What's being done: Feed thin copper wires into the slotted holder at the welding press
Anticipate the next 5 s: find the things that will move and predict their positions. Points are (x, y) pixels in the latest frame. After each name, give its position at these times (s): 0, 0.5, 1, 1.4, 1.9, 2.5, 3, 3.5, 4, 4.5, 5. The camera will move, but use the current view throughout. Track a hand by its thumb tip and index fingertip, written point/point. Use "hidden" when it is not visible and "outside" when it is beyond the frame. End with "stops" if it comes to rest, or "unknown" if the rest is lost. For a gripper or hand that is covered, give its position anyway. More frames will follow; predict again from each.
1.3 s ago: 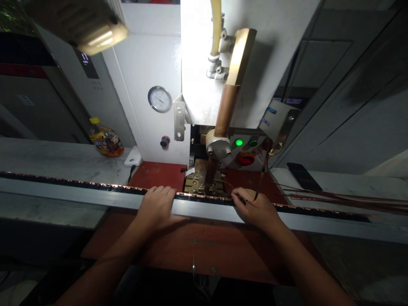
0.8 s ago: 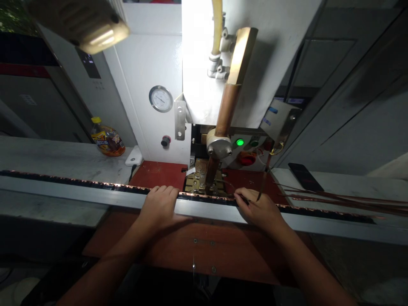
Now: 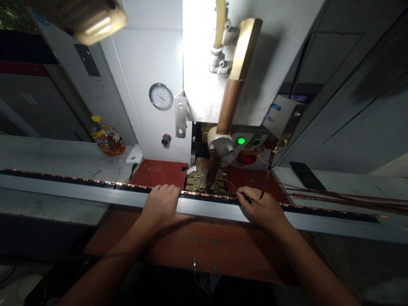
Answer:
thin copper wire with dark sleeve: (249, 200) (249, 199) (248, 197) (247, 196) (246, 194) (246, 193) (246, 193) (246, 193) (246, 193) (246, 187) (237, 188)
left hand: (195, 215)/(179, 199) (196, 216)/(178, 198) (194, 213)/(179, 197) (195, 214)/(179, 196) (195, 214)/(179, 196) (194, 216)/(180, 194) (184, 218)/(177, 185) (180, 215)/(172, 186) (179, 211)/(168, 193) stops
right hand: (239, 194)/(236, 196) (239, 193)/(236, 195) (239, 192)/(236, 193) (239, 191)/(235, 193) (238, 190)/(234, 192) (238, 189)/(235, 193) (238, 190)/(235, 192) (238, 190)/(235, 193) (237, 189)/(234, 193) (236, 183)/(234, 187) (228, 185)/(227, 188)

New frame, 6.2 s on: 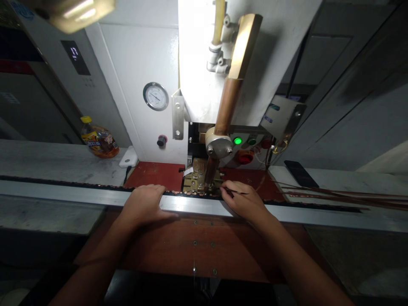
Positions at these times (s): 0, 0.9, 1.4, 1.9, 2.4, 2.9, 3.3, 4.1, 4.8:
thin copper wire with dark sleeve: (232, 192) (231, 192) (231, 193) (231, 192) (231, 193) (231, 193) (231, 194) (232, 198) (233, 201)

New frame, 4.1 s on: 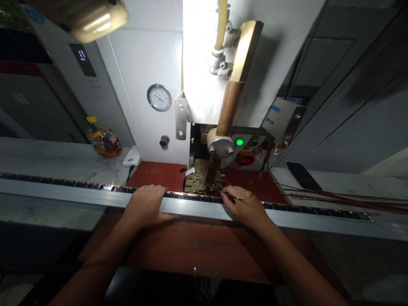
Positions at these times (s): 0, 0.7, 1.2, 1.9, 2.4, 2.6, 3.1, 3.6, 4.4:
long aluminum holder with black slotted strip: (200, 206) (201, 208) (202, 208) (207, 208) (210, 208) (210, 208) (211, 208) stops
thin copper wire with dark sleeve: (233, 198) (234, 202) (236, 202) (241, 201) (244, 201) (244, 202) (245, 202) (247, 202) (249, 202)
left hand: (177, 215)/(164, 198) (176, 216)/(164, 199) (178, 215)/(166, 200) (185, 213)/(171, 200) (188, 215)/(174, 201) (189, 216)/(174, 201) (191, 217)/(175, 201) (193, 218)/(176, 201) (194, 219)/(177, 201)
right hand: (224, 193)/(221, 197) (224, 195)/(221, 199) (225, 195)/(223, 199) (231, 196)/(228, 199) (234, 196)/(230, 199) (234, 196)/(231, 199) (236, 196)/(231, 199) (237, 196)/(233, 199) (238, 196)/(235, 199)

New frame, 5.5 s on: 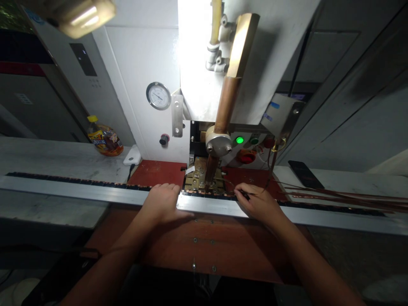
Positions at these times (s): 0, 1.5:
left hand: (194, 215)/(177, 197) (187, 217)/(180, 186)

